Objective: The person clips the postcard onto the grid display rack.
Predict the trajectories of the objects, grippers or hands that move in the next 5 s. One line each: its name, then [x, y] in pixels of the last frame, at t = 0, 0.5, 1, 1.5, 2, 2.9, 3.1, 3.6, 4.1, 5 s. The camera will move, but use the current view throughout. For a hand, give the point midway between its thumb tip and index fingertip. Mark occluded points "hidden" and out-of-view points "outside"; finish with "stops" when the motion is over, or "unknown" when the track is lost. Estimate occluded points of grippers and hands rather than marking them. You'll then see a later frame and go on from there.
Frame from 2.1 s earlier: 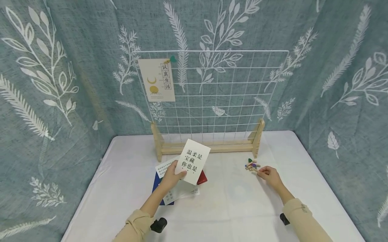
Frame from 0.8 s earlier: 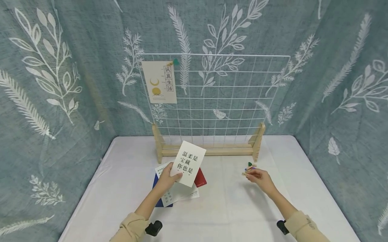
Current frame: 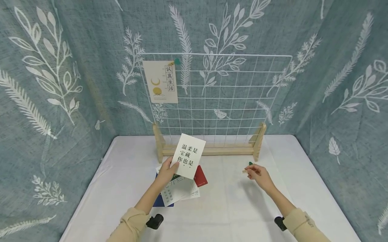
white postcard with large black Chinese characters: [188, 156] [190, 156] [189, 158] [191, 156] [194, 151] [202, 141] [202, 139] [203, 132] [201, 126] [204, 111]
wooden clip with yellow decoration: [245, 172] [244, 172] [242, 170] [244, 171] [242, 169] [234, 159] [234, 153] [235, 143] [234, 135] [237, 121]
left hand: [172, 159] [175, 160] [175, 161] [176, 159] [179, 155] [185, 148] [186, 145] [186, 140] [185, 133] [189, 119]
right hand: [237, 168] [236, 169] [235, 169] [236, 170] [235, 168] [227, 157] [227, 151] [228, 143] [228, 136] [231, 121]

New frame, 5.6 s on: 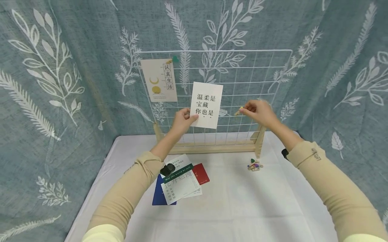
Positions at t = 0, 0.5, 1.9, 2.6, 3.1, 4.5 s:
white postcard with large black Chinese characters: [206, 106] [203, 103] [204, 83] [206, 80] stops
wooden clip with yellow decoration: [239, 112] [236, 104] [232, 63] [227, 61] stops
left hand: [190, 114] [188, 112] [189, 95] [191, 92] [192, 90] [190, 94]
right hand: [233, 112] [231, 104] [228, 63] [222, 62] stops

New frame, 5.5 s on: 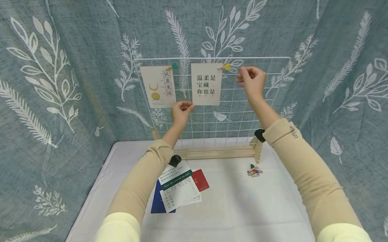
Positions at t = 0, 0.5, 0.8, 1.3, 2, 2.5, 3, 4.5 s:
left hand: [186, 106] [185, 110] [186, 112] [186, 117] [184, 124] [181, 132] [175, 137] [157, 160]
right hand: [230, 71] [229, 79] [229, 83] [232, 92] [234, 104] [237, 117] [237, 129] [243, 156]

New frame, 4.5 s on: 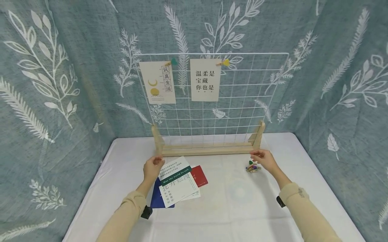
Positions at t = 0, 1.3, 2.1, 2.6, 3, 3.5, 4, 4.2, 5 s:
left hand: [157, 157] [154, 173] stops
right hand: [242, 153] [253, 162] [250, 163] [248, 163] [247, 160] [245, 159] stops

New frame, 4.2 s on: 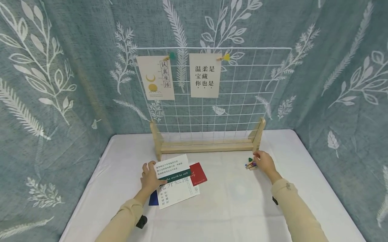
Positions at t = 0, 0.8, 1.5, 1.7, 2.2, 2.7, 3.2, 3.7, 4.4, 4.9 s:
white postcard with dark green stripe: [173, 168] [173, 174] [176, 174] [176, 174] [176, 176] [177, 177] stops
left hand: [154, 170] [154, 170] [157, 174] [157, 175] [157, 177] stops

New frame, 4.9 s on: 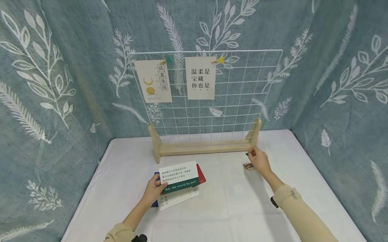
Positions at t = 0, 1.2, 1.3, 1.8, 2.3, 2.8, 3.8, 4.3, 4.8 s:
white postcard with dark green stripe: [179, 177] [177, 169] [177, 168] [180, 164] [184, 153] [189, 144] [203, 131] [210, 126] [215, 120]
wooden clip with dark green decoration: [248, 154] [246, 158] [247, 157] [248, 155] [250, 148] [249, 144] [249, 132] [249, 128] [249, 126]
left hand: [160, 178] [159, 170] [160, 169] [161, 164] [166, 152] [170, 143] [182, 131] [189, 125] [193, 118]
right hand: [239, 152] [238, 157] [239, 156] [240, 153] [241, 148] [240, 143] [241, 132] [239, 128] [240, 125]

